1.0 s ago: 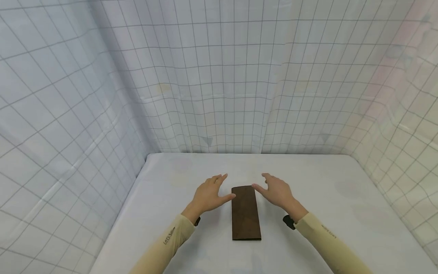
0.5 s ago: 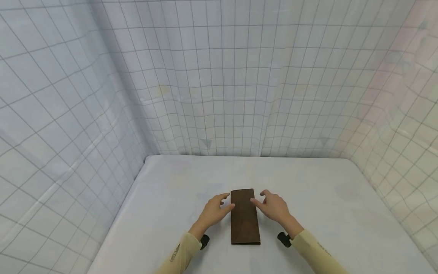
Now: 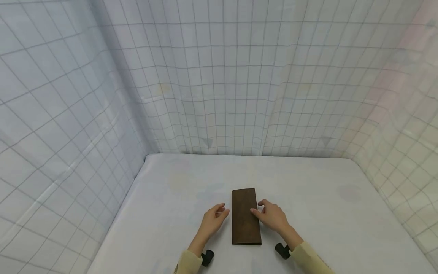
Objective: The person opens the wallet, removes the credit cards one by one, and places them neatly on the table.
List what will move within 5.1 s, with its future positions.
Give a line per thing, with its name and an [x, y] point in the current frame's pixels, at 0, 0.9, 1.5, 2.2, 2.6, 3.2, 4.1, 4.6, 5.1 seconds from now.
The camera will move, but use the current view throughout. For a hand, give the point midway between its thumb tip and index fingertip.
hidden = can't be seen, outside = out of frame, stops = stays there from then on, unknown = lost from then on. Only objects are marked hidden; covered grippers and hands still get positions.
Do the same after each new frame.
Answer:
brown leather wallet: [246, 217] [244, 215] [240, 215] [235, 216] stops
left hand: [220, 206] [217, 209] [218, 207] [213, 210] [209, 213] stops
right hand: [248, 208] [236, 206] [223, 213] [232, 220] [238, 218] [244, 222] [245, 220] [240, 215] [227, 217]

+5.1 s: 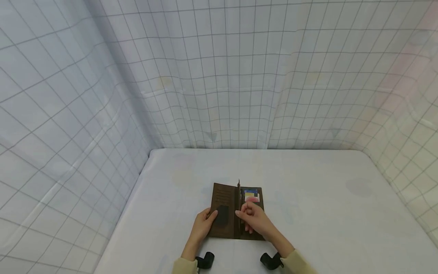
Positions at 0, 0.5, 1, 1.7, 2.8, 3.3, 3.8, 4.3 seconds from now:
right hand: [231, 214] [227, 223] [228, 223] [228, 220] [229, 188] stops

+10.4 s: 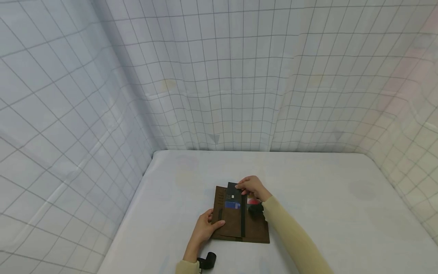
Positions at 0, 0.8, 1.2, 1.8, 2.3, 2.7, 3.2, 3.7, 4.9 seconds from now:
dark gray credit card: [234, 190] [234, 188] [234, 188] [234, 188] [234, 188] [235, 188] [235, 188] [236, 186] [244, 185]
right hand: [230, 186] [230, 184] [230, 184] [230, 184] [231, 184] [231, 183] [232, 182] [235, 181] [245, 185]

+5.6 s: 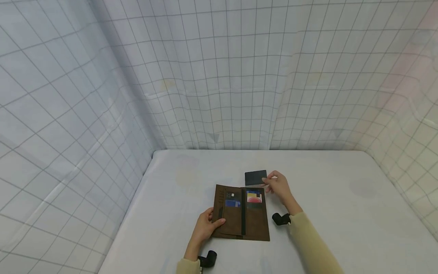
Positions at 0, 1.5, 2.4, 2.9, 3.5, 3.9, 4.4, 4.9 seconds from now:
dark gray credit card: [256, 178] [278, 181] stops
right hand: [258, 179] [280, 183] stops

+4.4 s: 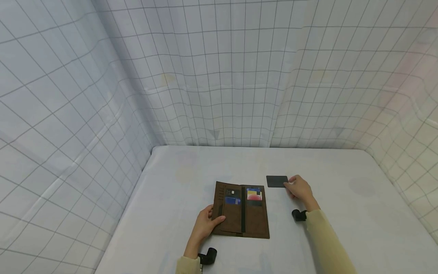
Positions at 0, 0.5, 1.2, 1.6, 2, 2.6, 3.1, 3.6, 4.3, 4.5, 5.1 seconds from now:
right hand: [281, 183] [281, 183] [280, 183] [279, 182] [258, 180] [232, 190] stops

